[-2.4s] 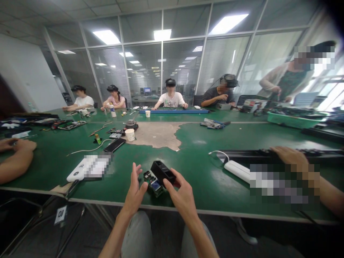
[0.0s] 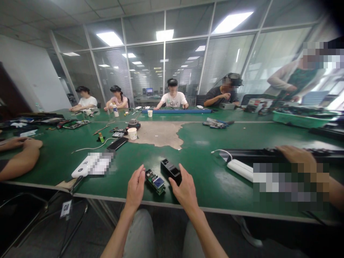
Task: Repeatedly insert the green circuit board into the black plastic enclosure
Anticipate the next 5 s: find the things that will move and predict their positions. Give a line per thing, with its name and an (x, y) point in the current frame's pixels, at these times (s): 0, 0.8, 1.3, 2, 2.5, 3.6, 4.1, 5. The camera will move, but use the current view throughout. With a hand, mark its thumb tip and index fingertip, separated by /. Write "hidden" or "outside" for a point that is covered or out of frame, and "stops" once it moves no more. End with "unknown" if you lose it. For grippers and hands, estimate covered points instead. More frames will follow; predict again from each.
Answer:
black plastic enclosure: (171, 171) (158, 171) (155, 181) (156, 176) (166, 168) (161, 170) (155, 179) (157, 177)
left hand: (144, 172)/(145, 166) (142, 172)/(144, 165) (142, 172)/(145, 166) (142, 172)/(145, 165) (143, 172)/(145, 166) (142, 172)/(145, 165) (141, 172)/(144, 165) (149, 178)/(143, 163)
right hand: (173, 177)/(180, 165) (162, 178)/(166, 165) (160, 190)/(161, 174) (159, 181)/(163, 169) (169, 173)/(172, 164) (166, 177)/(171, 166) (161, 186)/(163, 173) (157, 183)/(163, 173)

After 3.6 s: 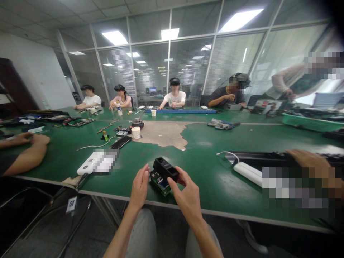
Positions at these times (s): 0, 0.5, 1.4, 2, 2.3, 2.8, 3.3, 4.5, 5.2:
black plastic enclosure: (166, 171) (160, 179) (161, 177) (178, 171) (177, 173) (179, 173) (162, 172) (158, 176) (178, 175)
left hand: (147, 172)/(149, 165) (146, 172)/(149, 165) (153, 178)/(148, 163) (169, 198)/(148, 162) (169, 194)/(149, 161) (164, 192)/(146, 162) (163, 190)/(145, 162) (159, 192)/(146, 161) (163, 200)/(152, 167)
right hand: (171, 178)/(176, 167) (166, 186)/(168, 173) (162, 184)/(167, 173) (179, 176)/(184, 168) (178, 178)/(188, 166) (180, 179)/(186, 170) (164, 179)/(171, 168) (158, 182)/(166, 171) (178, 179)/(184, 171)

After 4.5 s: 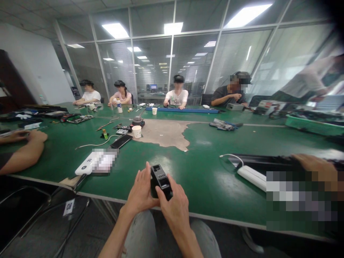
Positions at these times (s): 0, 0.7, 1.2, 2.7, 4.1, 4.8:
black plastic enclosure: (161, 181) (181, 179) (182, 180) (161, 180) (177, 174) (161, 178)
left hand: (161, 197)/(148, 164) (166, 205)/(154, 170) (165, 204)/(155, 171) (160, 197)/(149, 165) (165, 203)/(156, 171) (159, 193)/(155, 171)
right hand: (161, 187)/(168, 175) (181, 184)/(188, 175) (180, 185)/(188, 175) (161, 186)/(169, 172) (178, 182)/(184, 173) (161, 185)/(168, 173)

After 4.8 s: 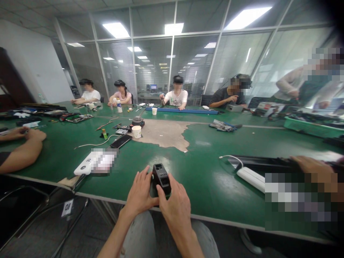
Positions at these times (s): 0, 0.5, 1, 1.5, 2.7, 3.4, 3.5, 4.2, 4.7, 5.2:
black plastic enclosure: (161, 179) (161, 183) (170, 171) (177, 179) (162, 178) (160, 183) (161, 183) (179, 178) (180, 179) (165, 175)
left hand: (158, 194)/(155, 172) (157, 198)/(153, 168) (164, 203)/(150, 166) (166, 203)/(148, 165) (163, 199)/(150, 165) (159, 197)/(151, 166) (158, 197)/(151, 166) (166, 204)/(154, 168) (167, 203)/(155, 169) (166, 202)/(150, 165)
right hand: (161, 186)/(168, 174) (160, 192)/(167, 178) (170, 179)/(177, 169) (176, 184)/(186, 174) (161, 183)/(168, 175) (162, 191)/(167, 180) (161, 191)/(168, 179) (180, 183)/(186, 175) (181, 183)/(188, 174) (167, 180)/(174, 170)

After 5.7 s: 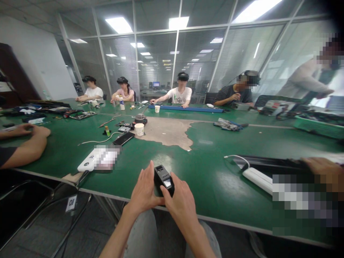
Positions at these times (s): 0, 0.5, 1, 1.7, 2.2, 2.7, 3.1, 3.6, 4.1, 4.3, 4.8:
black plastic enclosure: (164, 179) (167, 175) (185, 177) (180, 174) (166, 176) (165, 182) (165, 182) (185, 171) (189, 180) (189, 180) (169, 176)
left hand: (166, 197)/(153, 163) (168, 200)/(154, 163) (170, 202)/(155, 164) (170, 203)/(156, 165) (169, 200)/(152, 162) (167, 199)/(153, 163) (167, 199)/(154, 163) (170, 203)/(154, 163) (171, 202)/(157, 166) (171, 202)/(156, 164) (169, 198)/(153, 163)
right hand: (167, 186)/(171, 173) (169, 180)/(174, 168) (186, 182)/(193, 172) (184, 182)/(188, 172) (169, 184)/(174, 171) (168, 190)/(170, 175) (167, 190)/(170, 175) (187, 176)/(193, 165) (190, 186)/(196, 174) (190, 184)/(195, 174) (172, 184)/(175, 170)

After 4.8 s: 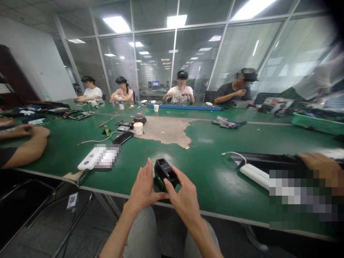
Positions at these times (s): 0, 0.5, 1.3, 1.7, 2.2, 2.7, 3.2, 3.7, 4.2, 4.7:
black plastic enclosure: (166, 173) (163, 180) (164, 171) (185, 171) (187, 176) (167, 171) (163, 178) (164, 177) (184, 169) (186, 176)
right hand: (169, 180)/(172, 167) (168, 188)/(167, 174) (167, 180)/(172, 167) (185, 179)/(193, 169) (187, 181)/(195, 173) (168, 178)/(174, 169) (165, 184)/(170, 172) (165, 184)/(171, 171) (184, 176)/(192, 167) (185, 182)/(195, 172)

